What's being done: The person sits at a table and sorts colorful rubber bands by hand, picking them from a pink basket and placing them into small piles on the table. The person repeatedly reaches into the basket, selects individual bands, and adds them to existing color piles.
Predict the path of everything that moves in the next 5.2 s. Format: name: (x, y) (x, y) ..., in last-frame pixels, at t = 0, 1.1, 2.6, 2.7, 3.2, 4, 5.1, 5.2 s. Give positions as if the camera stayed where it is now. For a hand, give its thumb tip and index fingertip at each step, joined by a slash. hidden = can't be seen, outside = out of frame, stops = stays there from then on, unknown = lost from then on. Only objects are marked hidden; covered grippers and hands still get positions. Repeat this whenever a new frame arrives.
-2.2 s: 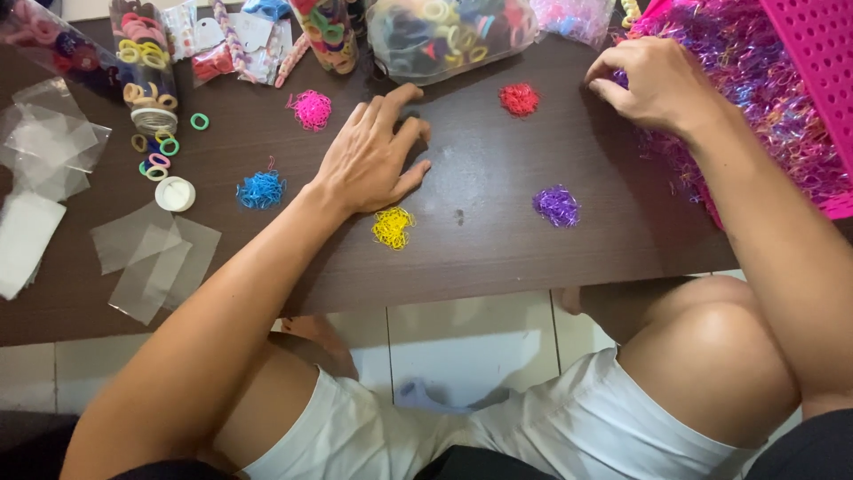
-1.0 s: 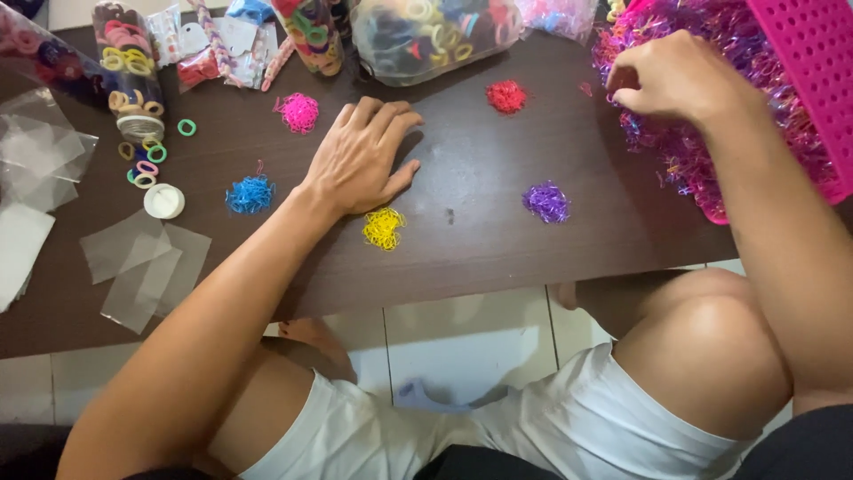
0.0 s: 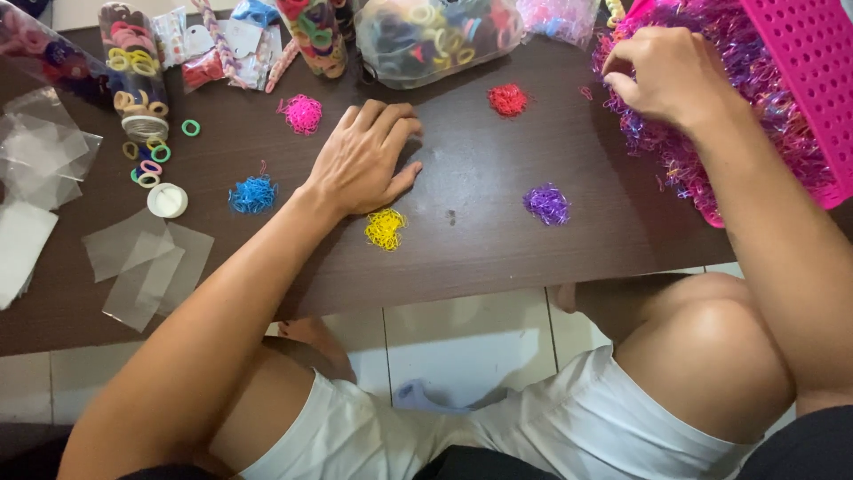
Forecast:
purple rubber band: hidden (554, 155) (540, 178) (547, 185) stops
yellow rubber band: hidden hidden hidden hidden hidden (626, 68) (478, 164) (462, 175)
left hand: (417, 159)/(412, 125) (412, 154)/(404, 133) (410, 157)/(410, 125) (410, 157)/(409, 125) (411, 152)/(402, 136) (414, 154)/(410, 133) (466, 173)/(463, 171) (452, 180)/(445, 178)
right hand: (614, 75)/(613, 65) (576, 153)/(561, 147) (563, 176)/(547, 182) (572, 159)/(552, 156) (652, 56)/(658, 39) (642, 52)/(643, 49) (500, 165)/(496, 161) (512, 149)/(507, 146)

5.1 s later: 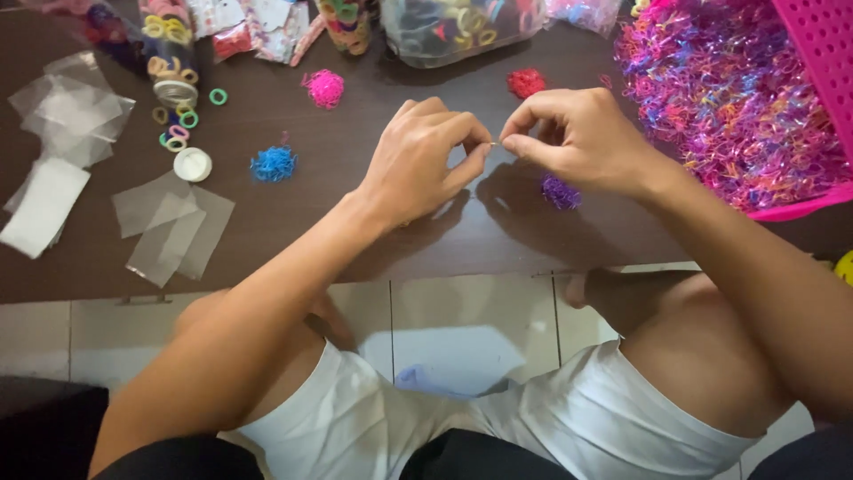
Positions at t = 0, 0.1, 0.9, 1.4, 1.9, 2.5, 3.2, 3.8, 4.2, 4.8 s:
yellow rubber band: (494, 143) (477, 153) (429, 184) hidden hidden hidden hidden hidden hidden hidden
left hand: (481, 150)/(479, 148) (467, 158)/(460, 156) (417, 184)/(409, 176) (297, 125)/(270, 115) (283, 126)/(265, 122) (291, 144)/(267, 141) (326, 95)/(316, 79) (404, 179)/(390, 175) (416, 185)/(403, 178) (417, 190)/(403, 183)
right hand: (516, 145)/(512, 142) (529, 130)/(525, 126) (614, 53)/(605, 48) (621, 112)/(620, 103) (598, 136)/(596, 130) (593, 144)/(591, 138) (627, 139)/(621, 128) (617, 146)/(620, 120) (619, 132)/(621, 131) (658, 139)/(659, 123)

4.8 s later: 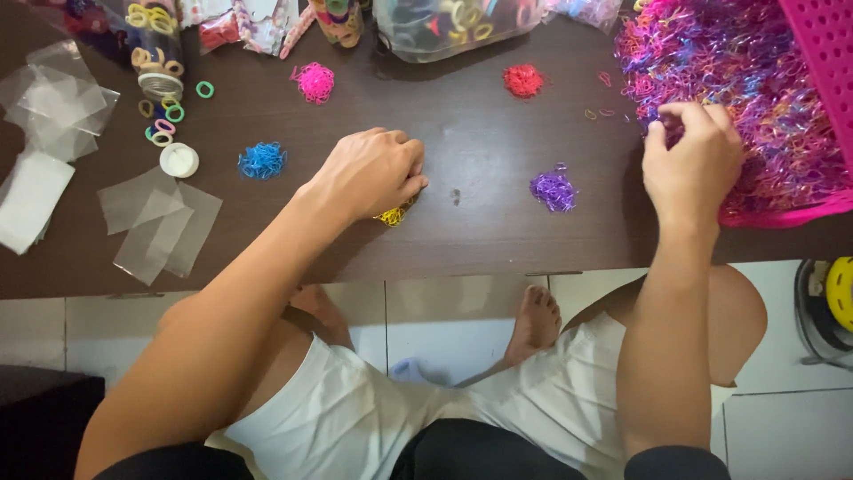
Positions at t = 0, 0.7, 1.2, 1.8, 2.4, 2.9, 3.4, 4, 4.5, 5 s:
blue rubber band: hidden hidden (648, 111) (480, 185) (421, 143) hidden hidden hidden hidden hidden
pink rubber band: (606, 113) (606, 113) (606, 113) (606, 113) (606, 113) (606, 113) (606, 113) (610, 112) (521, 160) hidden
left hand: (418, 178)/(404, 171) (417, 178)/(403, 173) (416, 180)/(403, 174) (478, 190)/(464, 181) (414, 141)/(403, 140) (245, 133)/(242, 137) (373, 171)/(366, 161) (383, 173)/(379, 171) (475, 189)/(476, 169) (455, 143)/(445, 138)
right hand: (662, 129)/(664, 113) (664, 116)/(661, 109) (655, 116)/(662, 102) (487, 182)/(495, 170) (553, 151)/(557, 138) (587, 144)/(596, 121) (682, 140)/(677, 125) (617, 117)/(621, 114) (532, 157)/(536, 153) (515, 168)/(523, 151)

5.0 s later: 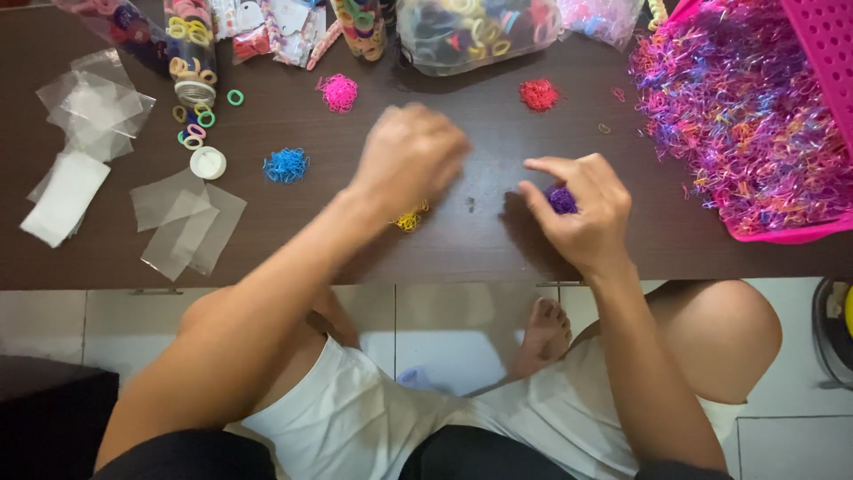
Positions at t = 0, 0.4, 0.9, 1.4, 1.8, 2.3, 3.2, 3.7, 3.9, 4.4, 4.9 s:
red rubber band: hidden hidden hidden (611, 93) (582, 101) (560, 100) hidden hidden hidden hidden hidden
red rubber band: hidden hidden hidden hidden hidden hidden (654, 95) (547, 114) (549, 115) hidden hidden
left hand: (464, 154)/(455, 149) (346, 83)/(332, 74) (429, 175)/(420, 159) (426, 178)/(416, 162) (428, 180)/(420, 161) (427, 183)/(419, 165) stops
right hand: (522, 179)/(531, 164) (705, 128)/(706, 99) (644, 113)/(641, 98) (624, 94)/(623, 90) (605, 106)/(603, 91) (582, 112)/(591, 109) (683, 106)/(662, 97) (566, 141)/(553, 121) (565, 143)/(557, 120) (657, 115)/(619, 82) (686, 126)/(672, 114)

